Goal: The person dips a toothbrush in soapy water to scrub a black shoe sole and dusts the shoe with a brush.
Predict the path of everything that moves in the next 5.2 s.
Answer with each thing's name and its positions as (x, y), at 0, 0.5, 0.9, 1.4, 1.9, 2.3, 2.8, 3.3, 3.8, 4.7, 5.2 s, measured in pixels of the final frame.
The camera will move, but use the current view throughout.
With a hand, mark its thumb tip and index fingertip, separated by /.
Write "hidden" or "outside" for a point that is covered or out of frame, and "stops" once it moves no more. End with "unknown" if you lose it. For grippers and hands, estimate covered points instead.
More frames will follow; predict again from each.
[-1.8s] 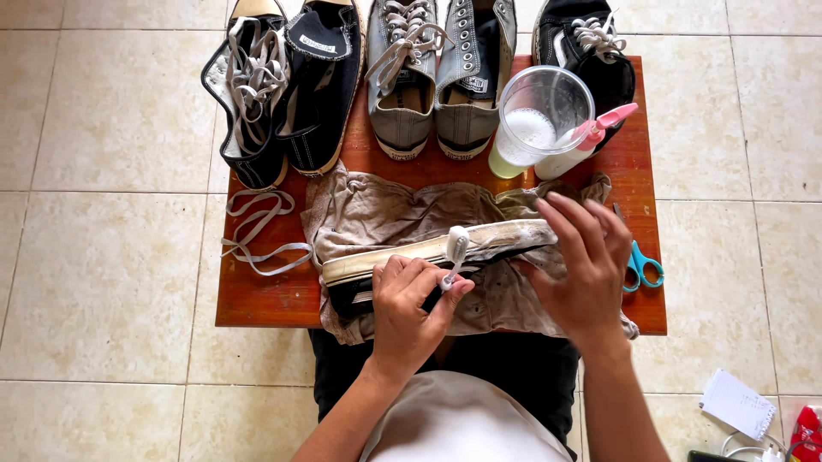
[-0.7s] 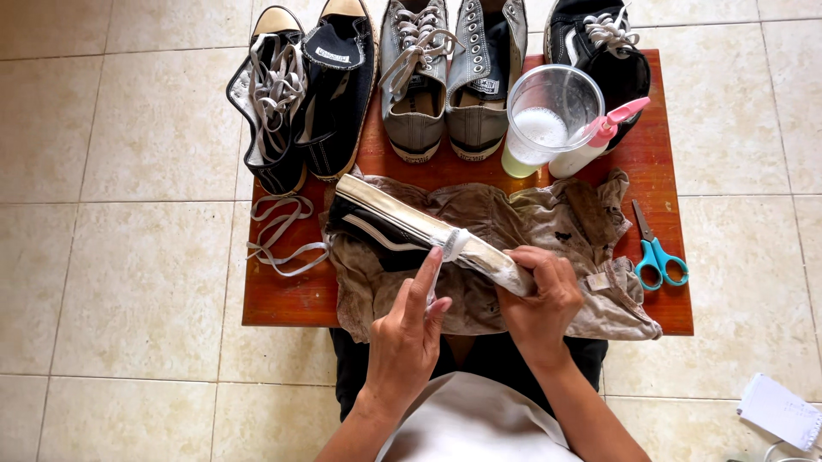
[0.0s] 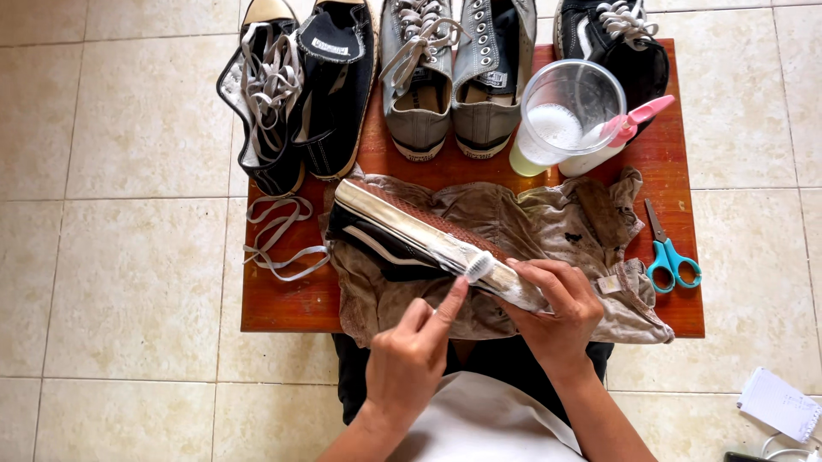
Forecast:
black sneaker with white side stripe: (437, 246) (432, 250) (430, 252) (430, 252) (430, 252) (431, 251) (429, 251) (446, 263) stops
white toothbrush: (464, 282) (403, 248) (437, 268) (417, 256) (448, 274) (462, 286) (404, 252) (474, 295) (475, 286) (454, 282) (449, 276)
left hand: (435, 316)/(461, 281) (392, 287)/(398, 242) (414, 307)/(431, 265) (399, 297)/(409, 252) (422, 311)/(443, 272) (437, 323)/(456, 285) (395, 295)/(399, 248) (449, 336)/(469, 295) (455, 325)/(469, 283) (421, 327)/(451, 275) (425, 313)/(442, 273)
right hand: (494, 284)/(513, 264) (490, 290)/(510, 270) (493, 290)/(509, 271) (490, 292)/(509, 271) (491, 292)/(510, 269) (492, 288)/(511, 271) (492, 287)/(509, 272) (523, 294)/(540, 282) (506, 305)/(533, 283) (503, 307)/(522, 287) (505, 305)/(523, 285)

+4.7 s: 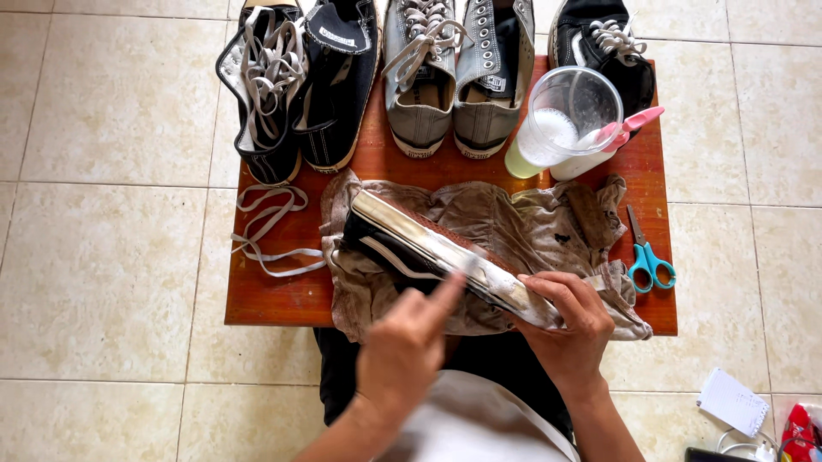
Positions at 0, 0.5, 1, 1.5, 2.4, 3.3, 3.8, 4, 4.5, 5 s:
white toothbrush: (459, 276) (453, 270) (445, 266) (449, 271) (484, 291) (420, 251) (473, 285) (408, 242) (479, 292) (415, 250)
left hand: (422, 320)/(457, 268) (426, 306)/(449, 265) (418, 307)/(441, 264) (419, 312)/(446, 270) (456, 329)/(481, 290) (403, 291)/(418, 248) (450, 323)/(471, 282) (395, 285)/(404, 238) (447, 333)/(477, 290) (399, 293)/(412, 245)

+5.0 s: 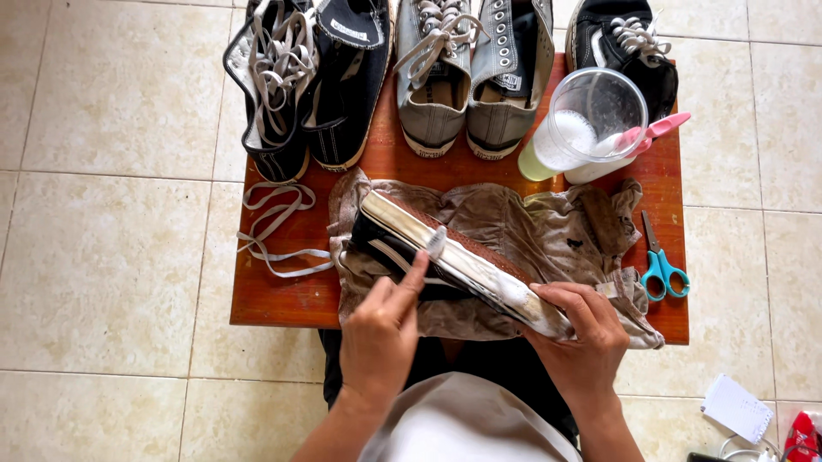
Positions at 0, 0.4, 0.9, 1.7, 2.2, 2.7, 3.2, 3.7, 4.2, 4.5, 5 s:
white toothbrush: (425, 255) (434, 267) (456, 287) (411, 248) (440, 269) (446, 274) (404, 239) (463, 281) (404, 242) (444, 266) (396, 233)
left hand: (408, 299)/(422, 252) (416, 311)/(431, 262) (425, 327)/(451, 283) (395, 292)/(403, 246) (417, 308)/(438, 260) (410, 313)/(443, 269) (390, 286)/(401, 237) (434, 326)/(461, 277) (387, 288)/(401, 238) (415, 305)/(441, 258) (384, 277)/(393, 229)
right hand: (513, 308)/(537, 289) (498, 307)/(523, 285) (490, 316)/(519, 286) stops

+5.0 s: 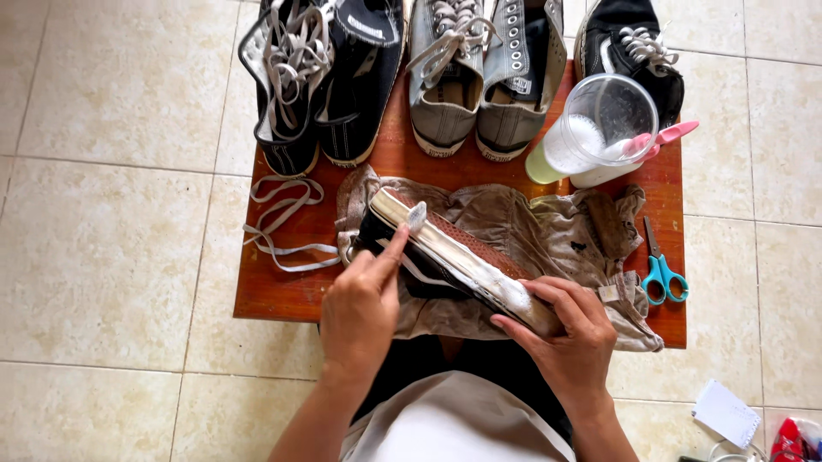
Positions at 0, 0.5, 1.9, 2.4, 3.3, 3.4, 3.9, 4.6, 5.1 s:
black sneaker with white side stripe: (459, 262) (457, 260) (469, 270) stops
white toothbrush: (406, 230) (451, 256) (493, 290) (424, 246) (491, 298) (439, 258) (454, 268) (461, 272) (475, 291)
left hand: (392, 273)/(404, 226) (428, 303)/(449, 250) (460, 332)/(494, 287) (407, 288)/(419, 245) (461, 331)/(487, 294) (410, 300)/(436, 257) (428, 306)/(450, 266) (420, 314)/(459, 267) (442, 329)/(475, 286)
right hand: (495, 314)/(527, 284) (499, 308)/(524, 278) (514, 308)/(529, 279) stops

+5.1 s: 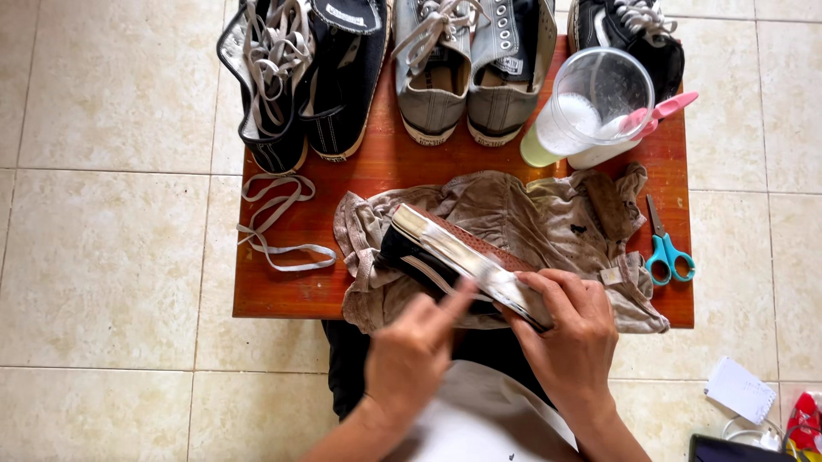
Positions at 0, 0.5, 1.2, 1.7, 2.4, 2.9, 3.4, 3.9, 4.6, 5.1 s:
black sneaker with white side stripe: (465, 266) (464, 265) (465, 266) (464, 265) (464, 266) (463, 264) (463, 267) (463, 266) (463, 264) (490, 267)
white toothbrush: (469, 282) (408, 239) (418, 242) (480, 283) (473, 284) (440, 254) (415, 235) (479, 287) (479, 284) (469, 269)
left hand: (438, 322)/(468, 278) (394, 285)/(400, 239) (398, 285)/(414, 241) (442, 320)/(482, 275) (437, 320)/(471, 277) (414, 296)/(437, 251) (393, 291)/(410, 236) (457, 325)/(478, 284) (458, 321)/(479, 279) (446, 310)/(465, 267)
right hand: (506, 301)/(521, 279) (503, 298)/(521, 279) (503, 298)/(521, 278) (507, 301)/(519, 275) (505, 303)/(518, 275) (503, 300)/(520, 276) (503, 300)/(519, 278) (505, 302)/(519, 276) (505, 302)/(518, 274) (541, 286)/(548, 263)

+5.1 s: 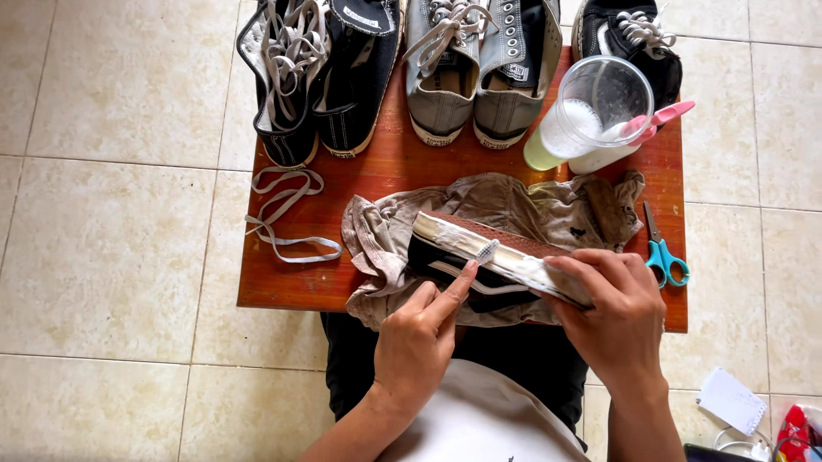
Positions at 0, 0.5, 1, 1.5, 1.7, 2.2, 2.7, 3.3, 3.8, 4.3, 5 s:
white toothbrush: (474, 264) (464, 257) (418, 230) (500, 282) (442, 239) (476, 269) (421, 227) (439, 239) (483, 260) (458, 246) (483, 270)
left hand: (450, 304)/(471, 262) (440, 299)/(461, 252) (407, 270)/(414, 229) (478, 316)/(500, 279) (422, 285)/(438, 240) (442, 309)/(473, 265) (408, 271)/(418, 225) (416, 285)/(435, 239) (437, 307)/(480, 257) (430, 288)/(454, 245) (458, 304)/(479, 269)
right hand: (544, 283)/(551, 261) (508, 285)/(528, 256) stops

